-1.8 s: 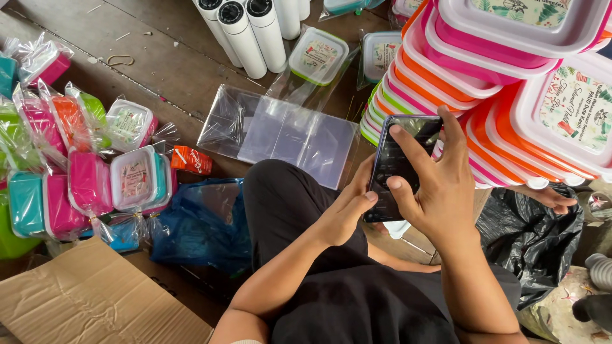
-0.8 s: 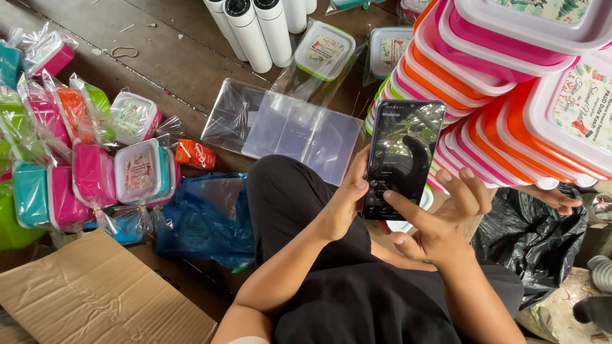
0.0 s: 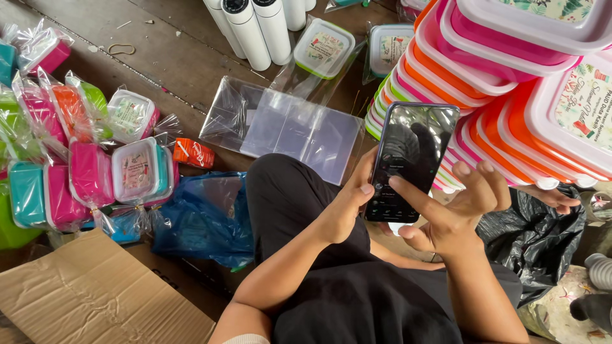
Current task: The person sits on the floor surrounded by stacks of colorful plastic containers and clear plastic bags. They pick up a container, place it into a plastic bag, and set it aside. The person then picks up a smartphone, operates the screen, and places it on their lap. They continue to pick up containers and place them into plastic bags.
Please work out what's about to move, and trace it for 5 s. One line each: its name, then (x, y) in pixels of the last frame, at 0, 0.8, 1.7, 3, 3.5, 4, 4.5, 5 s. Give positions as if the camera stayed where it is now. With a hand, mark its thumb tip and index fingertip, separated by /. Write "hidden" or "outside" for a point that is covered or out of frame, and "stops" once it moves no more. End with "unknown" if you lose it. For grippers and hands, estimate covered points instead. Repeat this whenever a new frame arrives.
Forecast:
black smartphone: (409, 162) (410, 164) (419, 169) stops
left hand: (372, 182)/(390, 143) (378, 188)/(389, 141) (381, 192)/(396, 148) stops
right hand: (402, 240)/(395, 180) (427, 229)/(440, 179) (436, 250)/(440, 195) (443, 256)/(440, 194) (412, 259)/(404, 202) (404, 251)/(401, 196) (423, 248)/(431, 200) (411, 256)/(412, 209)

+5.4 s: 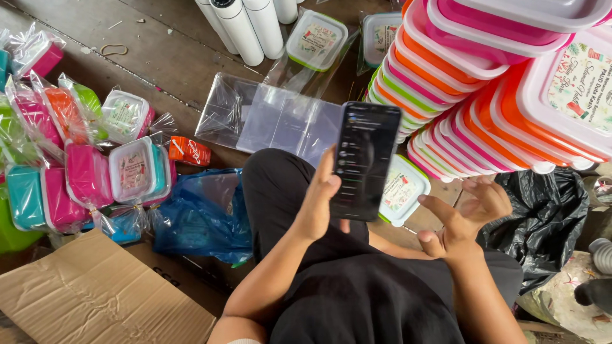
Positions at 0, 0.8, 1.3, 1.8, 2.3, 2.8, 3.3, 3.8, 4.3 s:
black smartphone: (363, 161) (273, 188) (269, 183) (271, 196) stops
clear plastic bag: hidden hidden hidden (325, 140) (363, 145) (437, 207) (398, 188) (394, 174) (407, 162)
left hand: (339, 176)/(347, 141) (253, 188)/(249, 182) (295, 204)/(242, 182) (300, 216)/(249, 197) (308, 213)/(250, 177) (403, 221)/(409, 216) (378, 169)/(378, 171) (378, 164)/(365, 175) (367, 155)/(359, 132)
right hand: (426, 237)/(422, 195) (413, 200)/(431, 194) (395, 192)/(409, 177) (335, 150)/(342, 152) (389, 154)/(383, 151) (497, 171)/(478, 169) (429, 184)/(435, 180) (466, 194)/(404, 182) (441, 178)/(437, 188)

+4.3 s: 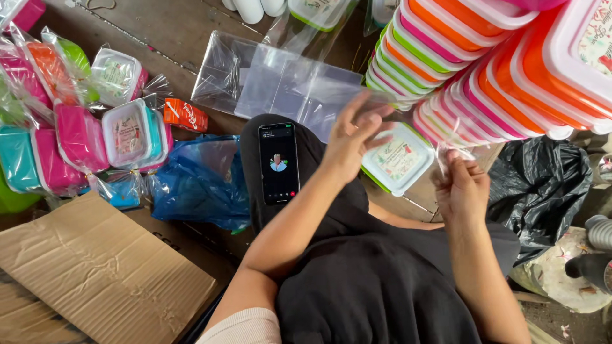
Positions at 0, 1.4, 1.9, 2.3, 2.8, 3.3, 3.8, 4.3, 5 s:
green container with white lid: (396, 158) (396, 158) (413, 173) (427, 186) (517, 180) (481, 178) (489, 158) (457, 164) (422, 157)
clear plastic bag: (421, 129) (427, 154) (456, 163) (329, 85) (348, 75) (381, 89) (418, 75) (447, 91) (421, 110)
left hand: (380, 119)/(371, 95) (376, 121)/(379, 120) (367, 120)/(377, 114) (295, 86)/(303, 84) (318, 97)/(322, 90) (325, 104)/(329, 94) (422, 153)/(388, 88) (425, 159)/(382, 98) (388, 170)/(331, 116)
right hand: (456, 148)/(451, 158) (397, 209)/(394, 143) (383, 140)/(372, 130) (440, 192)/(450, 170) (528, 205)/(545, 184) (504, 196)/(505, 166) (495, 184)/(497, 162) (473, 179)/(466, 170) (440, 211)/(487, 158)

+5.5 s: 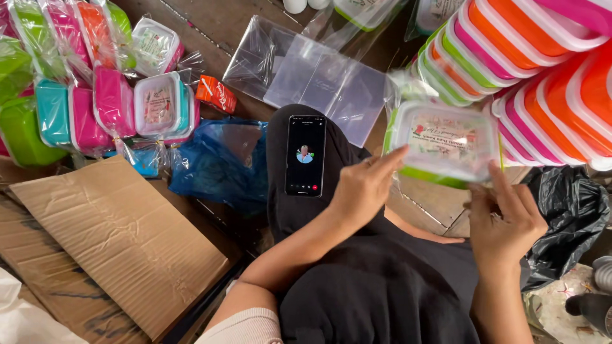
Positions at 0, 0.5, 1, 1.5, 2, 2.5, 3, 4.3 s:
green container with white lid: (444, 143) (480, 204) (475, 196) (463, 205) (452, 200) (462, 218) (457, 226) (474, 211)
clear plastic bag: (444, 139) (490, 199) (486, 197) (473, 203) (474, 196) (478, 210) (484, 212) (488, 210)
left hand: (394, 169)/(406, 151) (424, 205)/(402, 113) (435, 179)/(438, 175) (439, 168)/(448, 178) (430, 157)/(434, 161) (446, 173)/(457, 178) (457, 172)/(456, 175) (445, 176)/(442, 183)
right hand: (472, 183)/(495, 164) (558, 202)/(561, 177) (543, 238)/(571, 169) (504, 189)/(503, 192) (521, 243)/(521, 194) (529, 205)/(520, 200) (552, 209)/(540, 228) (523, 207)/(509, 194)

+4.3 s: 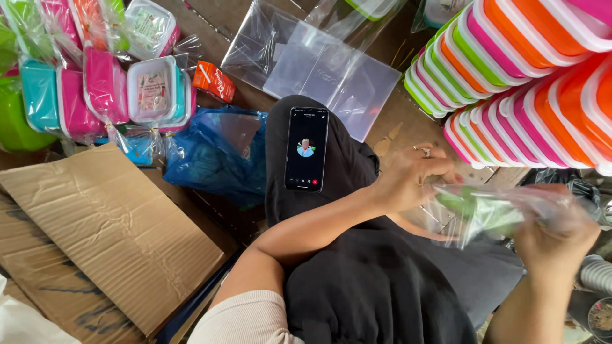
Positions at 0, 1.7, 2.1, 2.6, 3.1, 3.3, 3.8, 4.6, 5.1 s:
green container with white lid: (478, 212) outside outside stops
clear plastic bag: (492, 212) outside (360, 13) stops
clear plastic bag: hidden hidden hidden (344, 90) (348, 94) (360, 94) (428, 152) (456, 153) (447, 101)
left hand: (453, 177)/(450, 184) outside (344, 3)/outside (425, 259)/(438, 243) (412, 201)/(421, 188) (405, 184)/(406, 173) (423, 163)/(413, 152) (425, 106)/(425, 99) (415, 87)/(406, 79)
right hand: (529, 211)/(517, 197) (451, 190)/(466, 169) (409, 175)/(404, 167) (366, 127)/(351, 120) (382, 136)/(374, 126) (386, 131)/(383, 126) (456, 198)/(456, 196) (463, 201)/(464, 208) (452, 209)/(452, 206)

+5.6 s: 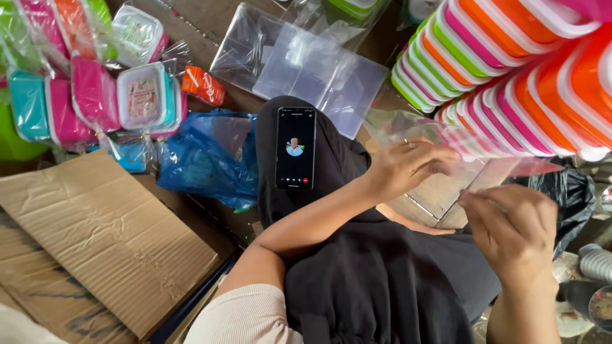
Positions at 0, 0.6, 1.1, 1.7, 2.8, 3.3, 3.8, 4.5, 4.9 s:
black smartphone: (295, 148) (295, 148) (294, 150) (310, 130) (343, 85) (180, 161) (161, 263) (269, 127) (271, 124)
clear plastic bag: (454, 153) (439, 166) (368, 210) (368, 211) (456, 214) (518, 184) (478, 191) (478, 148) (438, 130)
left hand: (446, 159)/(452, 153) (386, 169)/(383, 134) (280, 153)/(273, 134) (301, 170)/(281, 103) (293, 65)/(381, 42) (124, 156)/(260, 54) (162, 120)/(302, 36) (170, 131)/(319, 73) (203, 119)/(302, 83)
right hand: (461, 200)/(467, 191) (475, 194)/(467, 192) (331, 157)/(324, 141) (331, 161)/(333, 113) (555, 180)/(510, 114) (541, 203)/(584, 160) (516, 198)/(546, 167) (548, 140)/(542, 142) (508, 145)/(532, 155)

